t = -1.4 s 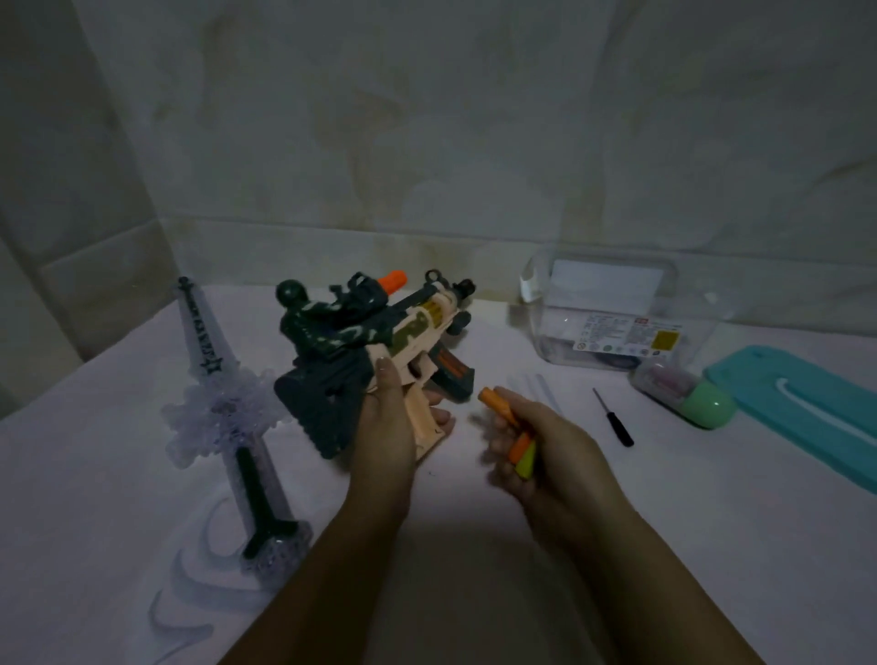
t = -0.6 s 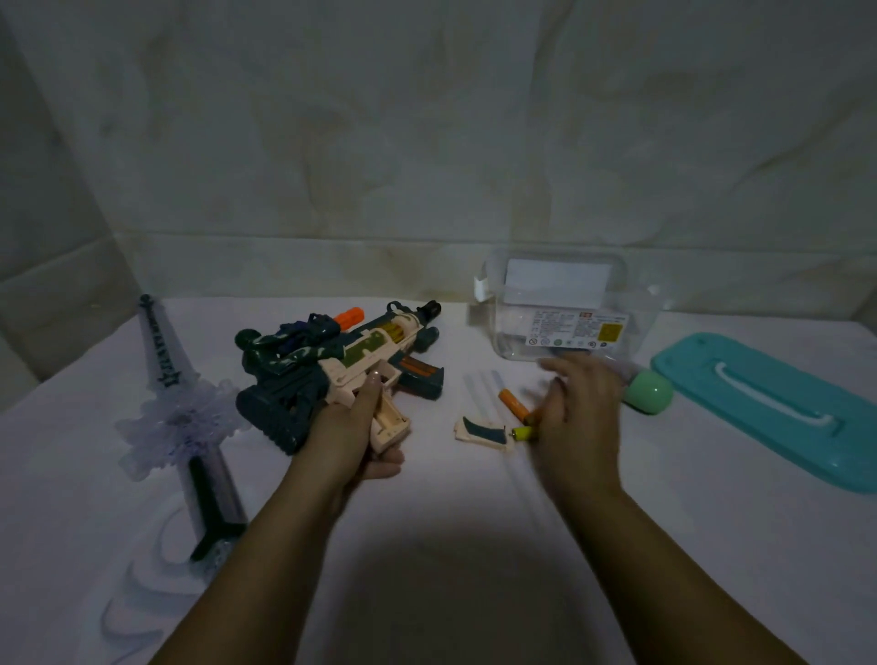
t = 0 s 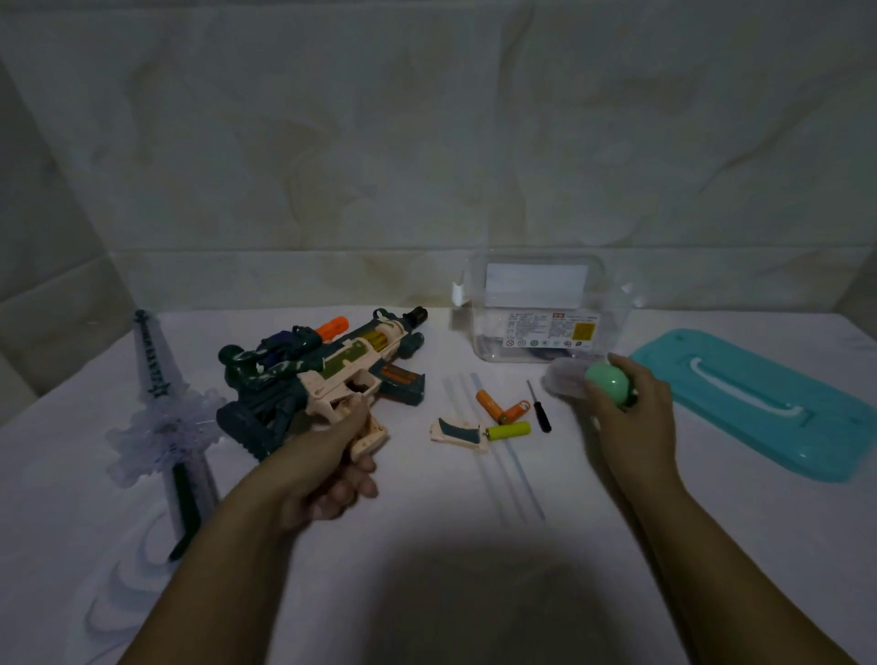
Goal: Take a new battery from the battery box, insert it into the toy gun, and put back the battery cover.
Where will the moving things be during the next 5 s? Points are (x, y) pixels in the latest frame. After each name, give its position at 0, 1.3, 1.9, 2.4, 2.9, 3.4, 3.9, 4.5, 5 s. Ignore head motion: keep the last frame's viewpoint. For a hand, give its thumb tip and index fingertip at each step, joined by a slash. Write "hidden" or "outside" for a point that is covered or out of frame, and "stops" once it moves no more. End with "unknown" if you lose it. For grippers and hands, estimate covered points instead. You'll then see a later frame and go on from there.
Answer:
toy gun: (333, 374) (366, 403) stops
clear battery container: (567, 377) (552, 463) (540, 464) (546, 466) (581, 460) (652, 395) (628, 374) (608, 378) (607, 378)
green container cap: (607, 384) (563, 423) (556, 416) (606, 399) (697, 436) (780, 471) stops
bunch of red, silver and gold batteries: hidden (552, 466) (540, 467) (549, 463) (585, 439) (658, 397) (664, 409) (674, 411) (675, 419)
left hand: (370, 405)/(370, 459) (560, 393)/(575, 424) (551, 395)/(574, 452) (546, 398)/(585, 460) (617, 442)/(604, 433) (683, 418)/(649, 363) (634, 355)/(600, 333) (588, 351)/(579, 348) (596, 434)/(599, 414)
right hand: (590, 382)/(605, 357) (561, 393)/(548, 386) (560, 386)/(548, 381) (614, 371)/(600, 367) (726, 422)/(738, 417) (700, 379)/(675, 373) (694, 409)/(704, 372) (695, 439)/(685, 414) (648, 441)/(666, 427)

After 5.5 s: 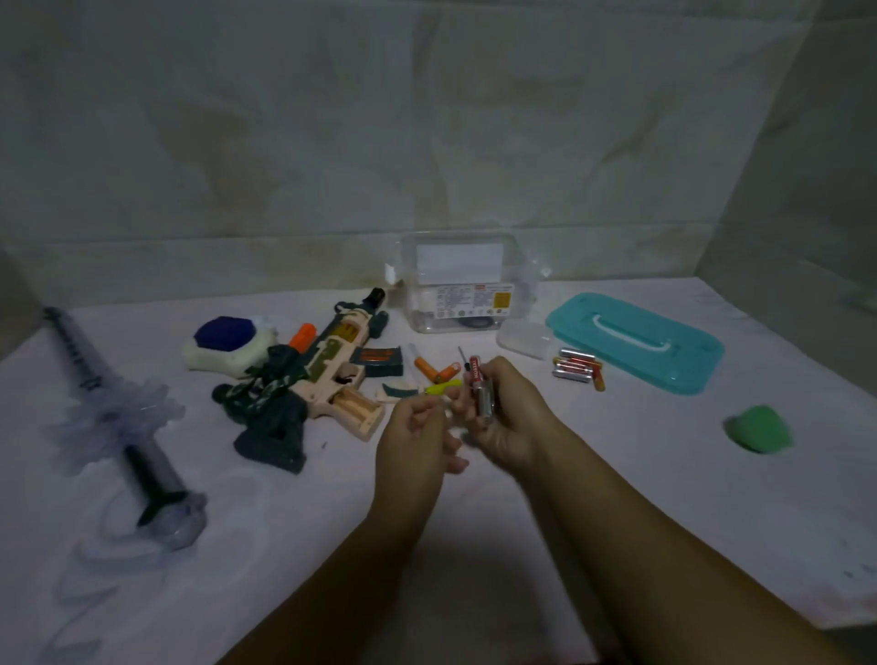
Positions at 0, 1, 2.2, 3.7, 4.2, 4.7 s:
three silver and red batteries: (480, 388) (378, 373) (369, 396) (400, 382) (400, 385) (394, 382)
left hand: (433, 406)/(443, 401) (331, 377)/(359, 401) (322, 368)/(361, 371) (315, 369)/(353, 365) (370, 402)/(374, 364) (367, 407)/(366, 368)
right hand: (473, 371)/(456, 378) (371, 377)/(363, 399) (352, 396)/(356, 394) (390, 366)/(374, 356) (396, 363)/(382, 355) (394, 368)/(387, 352)

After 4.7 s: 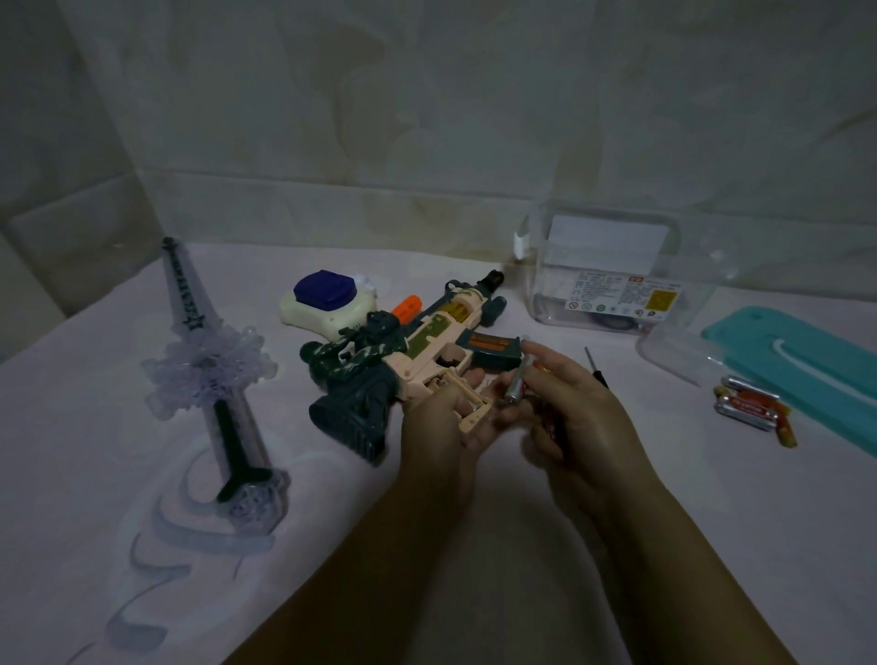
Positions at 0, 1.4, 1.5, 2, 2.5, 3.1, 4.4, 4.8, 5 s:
three silver and red batteries: (522, 388) (486, 371) (480, 377) (489, 365) (449, 386) (458, 394) (445, 387) stops
left hand: (479, 409)/(479, 360) (432, 358)/(469, 353) (432, 359)/(472, 356) (435, 357)/(472, 353) (427, 353)/(472, 367) (429, 359)/(475, 355) (440, 364)/(483, 354) stops
right hand: (526, 371)/(517, 347) (505, 369)/(475, 354) (501, 377)/(471, 360) (501, 377)/(496, 361) (459, 390)/(450, 389) (537, 353)/(519, 310) (447, 375)/(434, 363) (446, 379)/(438, 370) (440, 384)/(443, 379)

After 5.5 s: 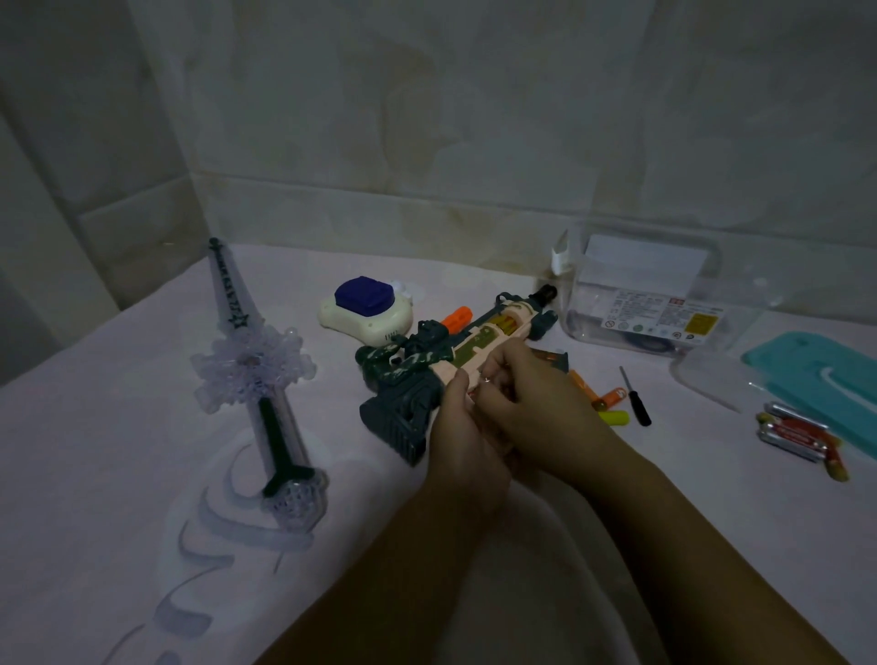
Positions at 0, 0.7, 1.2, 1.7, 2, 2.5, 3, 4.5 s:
toy gun: (458, 359) (460, 359) (438, 338) (389, 338) (405, 347) stops
beige and green battery cover: hidden hidden (544, 409) (542, 411) (541, 413) (469, 421) (503, 392) (448, 417)
three silver and red batteries: hidden hidden (478, 391) (415, 396) (435, 408) (434, 395) (442, 403) (426, 381)
left hand: (469, 374)/(515, 368) (477, 375)/(519, 371) (475, 371)/(490, 352) (423, 369)/(434, 355) (437, 381)/(445, 366) (428, 368)/(452, 360) (431, 369)/(446, 358) (394, 348)/(450, 355)
right hand: (477, 385)/(479, 378) (481, 399)/(475, 400) (578, 372)/(552, 356) (533, 413)/(509, 394) (542, 419)/(539, 386) (447, 425)/(452, 386) (485, 401)/(494, 355) (461, 431)/(442, 389)

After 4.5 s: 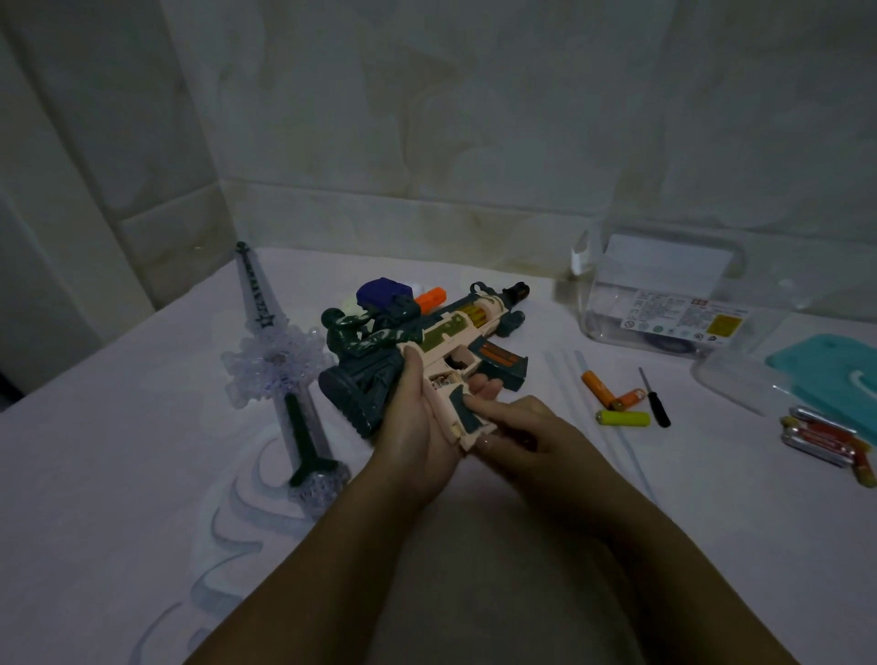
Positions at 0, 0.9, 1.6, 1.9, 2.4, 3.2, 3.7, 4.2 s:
toy gun: (428, 350) (422, 346) (414, 341) (424, 327) (428, 331) (432, 329) (426, 339) (426, 337)
beige and green battery cover: (466, 414) (456, 402) (446, 397) (458, 400) stops
small black screwdriver: (655, 402) (655, 402) (655, 402) (655, 402) (655, 402) (655, 402) (654, 398) (530, 388)
tiny screw: (470, 447) (470, 447) (474, 421) (476, 408) (471, 413) hidden hidden hidden
left hand: (414, 347)/(467, 355) (454, 366)/(459, 356) (452, 361)/(456, 350) (460, 362)/(471, 361) stops
right hand: (478, 429)/(460, 387) (495, 402)/(476, 387) (474, 425)/(470, 433) (489, 407)/(471, 413) (477, 409)/(467, 415) (564, 386)/(545, 389) (665, 406)/(680, 408) (550, 391)/(540, 376)

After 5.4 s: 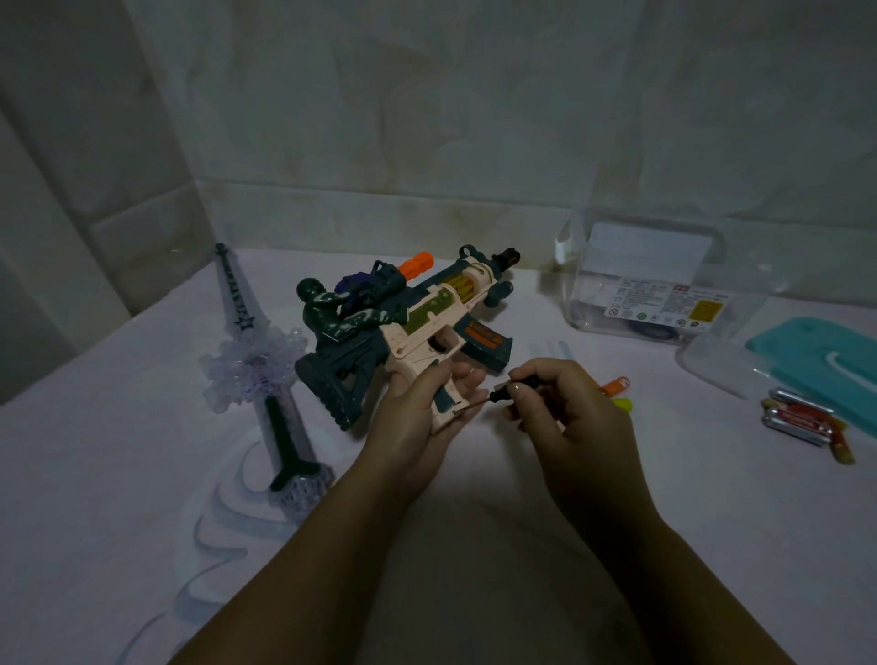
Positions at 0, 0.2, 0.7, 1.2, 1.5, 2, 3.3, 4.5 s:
small black screwdriver: (502, 394) (503, 394) (506, 401) (494, 403) (509, 409) (502, 411) (507, 402) (486, 417)
left hand: (452, 364)/(439, 345) (456, 366)/(442, 346) (457, 366)/(449, 348) (454, 365)/(442, 347) (461, 367)/(444, 347) (458, 369)/(454, 353) (423, 336)/(449, 336) (421, 337)/(447, 333)
right hand: (512, 388)/(508, 381) (514, 387)/(512, 382) (508, 388)/(519, 400) (496, 400)/(487, 399) (495, 398)/(507, 415) (496, 415)/(483, 442) (516, 388)/(503, 399) (487, 405)/(484, 426)

